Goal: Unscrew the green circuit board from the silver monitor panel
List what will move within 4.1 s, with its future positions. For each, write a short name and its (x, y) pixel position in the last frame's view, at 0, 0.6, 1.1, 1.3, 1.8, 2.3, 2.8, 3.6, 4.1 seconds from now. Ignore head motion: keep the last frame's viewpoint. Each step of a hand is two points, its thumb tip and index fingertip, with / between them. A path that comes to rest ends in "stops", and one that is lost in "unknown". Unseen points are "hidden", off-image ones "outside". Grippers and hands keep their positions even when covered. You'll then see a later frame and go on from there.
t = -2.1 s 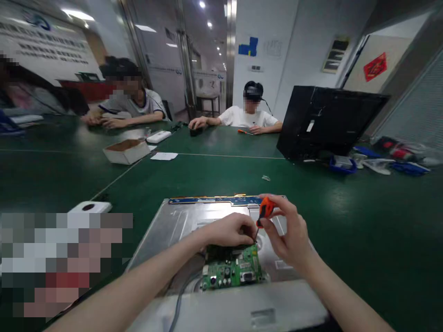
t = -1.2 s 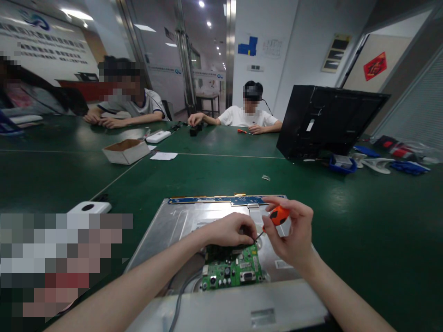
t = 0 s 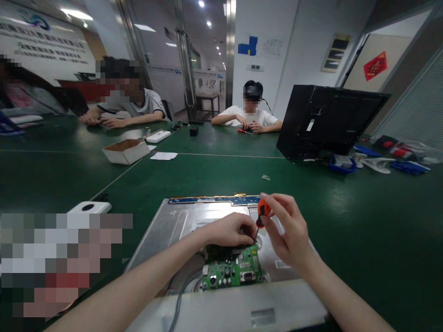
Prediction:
orange and black screwdriver: (262, 217) (265, 218) (270, 218) (266, 216) (265, 217) (265, 216) (268, 215) (273, 211) (272, 211)
left hand: (252, 245)/(254, 243) (253, 245)/(255, 243) (254, 244)/(256, 242) (254, 244)/(256, 243) (254, 246)/(258, 244) (255, 244)/(258, 243) (254, 245)/(253, 243) (224, 218)/(224, 209) (225, 227)/(227, 233)
right hand: (267, 216)/(260, 199) (264, 214)/(262, 203) (264, 218)/(275, 202) (265, 215)/(267, 200) (270, 217)/(269, 196) (267, 216)/(268, 199) (272, 215)/(273, 199) (275, 211)/(280, 197) (274, 210)/(277, 196)

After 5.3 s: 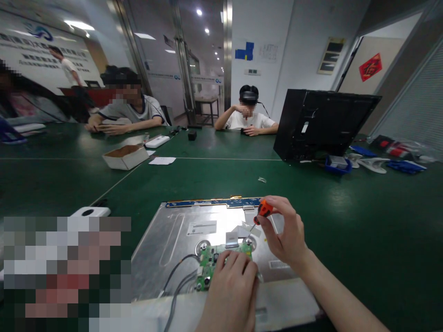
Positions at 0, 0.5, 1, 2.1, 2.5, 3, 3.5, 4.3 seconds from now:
orange and black screwdriver: (261, 214) (267, 213) (281, 251) (267, 250) stops
left hand: (250, 282)/(257, 283) (247, 281)/(258, 283) (248, 279)/(257, 287) (245, 277)/(258, 281) stops
right hand: (264, 215)/(264, 203) (269, 214)/(275, 198) (285, 253)/(291, 227) (270, 252)/(268, 233) (267, 256)/(266, 236) (271, 257)/(263, 235) (269, 259)/(259, 233) (271, 257)/(260, 231)

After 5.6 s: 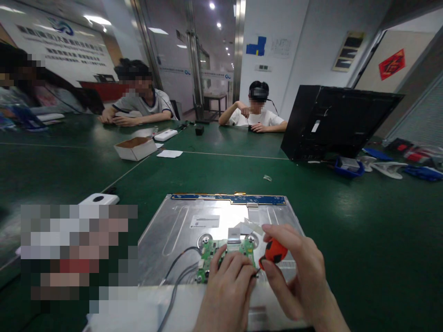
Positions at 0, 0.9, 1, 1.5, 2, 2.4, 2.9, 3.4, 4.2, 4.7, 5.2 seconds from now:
right hand: (273, 260)/(263, 234) (276, 259)/(262, 234) (274, 257)/(264, 232) (262, 261)/(261, 244) (276, 258)/(266, 235) (263, 264)/(265, 245) (268, 252)/(265, 241) (277, 262)/(266, 239) (280, 266)/(267, 244) (264, 266)/(263, 243) (260, 255)/(262, 240)

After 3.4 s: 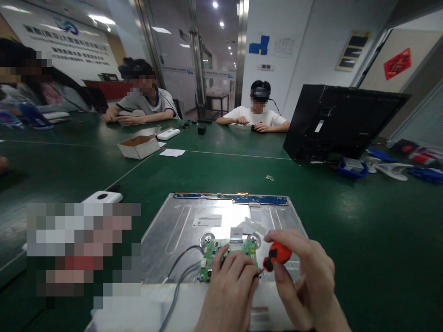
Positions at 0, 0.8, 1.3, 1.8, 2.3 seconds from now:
right hand: (280, 263)/(269, 239) (283, 266)/(271, 244) (268, 266)/(267, 243) (263, 255)/(265, 240) (276, 256)/(271, 235)

